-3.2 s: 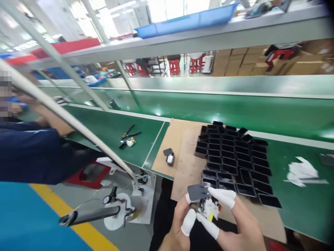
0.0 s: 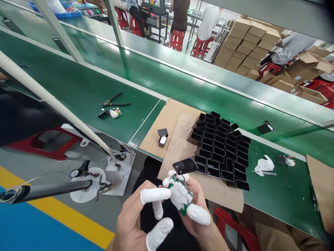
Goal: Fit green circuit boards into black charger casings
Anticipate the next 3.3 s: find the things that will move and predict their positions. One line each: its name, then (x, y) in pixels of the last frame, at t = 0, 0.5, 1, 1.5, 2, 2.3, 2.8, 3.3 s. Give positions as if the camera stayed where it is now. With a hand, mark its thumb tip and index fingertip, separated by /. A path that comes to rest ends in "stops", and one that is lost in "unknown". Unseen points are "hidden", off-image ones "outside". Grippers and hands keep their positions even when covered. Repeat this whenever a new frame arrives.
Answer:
green circuit board with black plug cap: (178, 197) (183, 198) (178, 211) (176, 223) (176, 228) (176, 219) (176, 199) (172, 184)
left hand: (169, 216)/(168, 196) (163, 199)/(163, 183) (160, 187)/(163, 185) (153, 191)/(157, 186) (155, 192)/(159, 188) (156, 188)/(156, 189) (168, 194)/(167, 177) (177, 193)/(171, 178)

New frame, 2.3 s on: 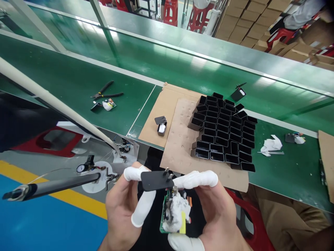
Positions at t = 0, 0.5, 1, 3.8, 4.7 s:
green circuit board with black plug cap: (176, 210) (173, 189) (170, 173) (219, 162) (218, 166)
black charger casing: (202, 154) (202, 154) (202, 154) (202, 154) (203, 167)
left hand: (152, 180)/(152, 181) (167, 184)/(165, 167) (178, 182)/(171, 167) (190, 158)/(182, 154) (200, 173)/(203, 162)
right hand: (172, 235)/(185, 185) (175, 198)/(187, 173) (176, 181)/(182, 159) (228, 173)/(241, 164) (217, 177)/(234, 164)

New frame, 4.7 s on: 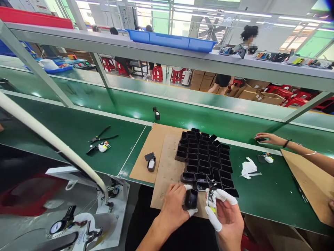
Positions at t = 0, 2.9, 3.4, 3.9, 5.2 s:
green circuit board with black plug cap: (211, 199) (126, 149) (121, 153) stops
green circuit board with black plug cap: (104, 146) hidden (147, 170) (175, 169) (223, 193)
black charger casing: (191, 199) hidden hidden (184, 177) (193, 188)
right hand: (206, 209)/(219, 193) (96, 153)/(100, 142) (154, 165)/(139, 164) (167, 174)/(176, 159) (224, 192)/(223, 182)

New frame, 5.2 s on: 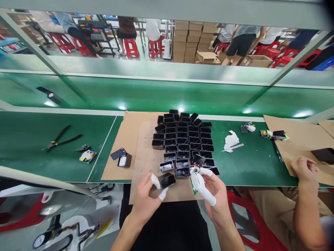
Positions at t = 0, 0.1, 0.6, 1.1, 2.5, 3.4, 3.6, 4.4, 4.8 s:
green circuit board with black plug cap: (197, 181) (189, 184) (178, 185) (171, 206) (130, 229) (129, 227) (129, 227) (135, 222) (138, 216)
black charger casing: (168, 181) (163, 179) (155, 190) hidden (125, 224) (126, 223) (126, 223) (131, 220) (130, 219)
left hand: (163, 185)/(157, 190) (161, 189)/(155, 197) (157, 186)/(152, 189) unknown
right hand: (196, 184)/(198, 169) (188, 186)/(190, 171) (175, 188)/(181, 173) (177, 231)/(172, 181) outside/(131, 208) outside/(131, 211) outside/(132, 209) outside/(130, 206) (129, 249)/(133, 194)

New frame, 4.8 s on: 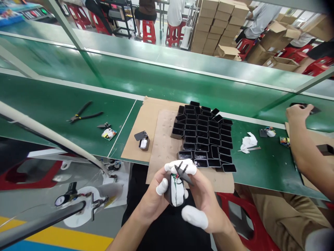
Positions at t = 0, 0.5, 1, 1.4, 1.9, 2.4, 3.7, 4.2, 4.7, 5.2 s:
green circuit board with black plug cap: (177, 190) (180, 187) (181, 181) (177, 177) (177, 180) (178, 180) (174, 186) (174, 185) (169, 173) (180, 169)
black charger casing: (173, 190) (174, 188) (178, 183) (172, 179) (172, 183) (173, 185) (168, 194) (168, 194) (170, 187) (180, 179)
left hand: (167, 178)/(182, 170) (170, 175)/(181, 174) (165, 184)/(167, 167) (170, 185)/(167, 176) (171, 187)/(170, 179) (172, 190)/(172, 180) (173, 197)/(171, 184) (175, 197)/(172, 184) (173, 188)/(160, 168) (179, 191)/(176, 179)
right hand: (174, 215)/(174, 169) (176, 196)/(174, 166) (168, 196)/(180, 163) (166, 191)/(176, 162) (178, 192)/(179, 165) (173, 192)/(179, 169) (169, 193)/(174, 175) (175, 192)/(173, 181) (183, 194)/(187, 174) (192, 172)/(187, 164)

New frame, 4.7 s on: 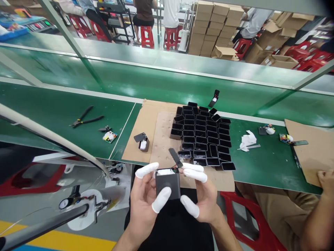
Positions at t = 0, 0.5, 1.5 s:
green circuit board with black plug cap: (166, 172) (177, 167) (162, 167)
black charger casing: (168, 185) (177, 177) (166, 177)
left hand: (171, 186)/(158, 167) (175, 188)/(174, 177) (165, 178)/(156, 168)
right hand: (181, 192)/(184, 172) (189, 170)/(184, 162) (178, 168)/(172, 164)

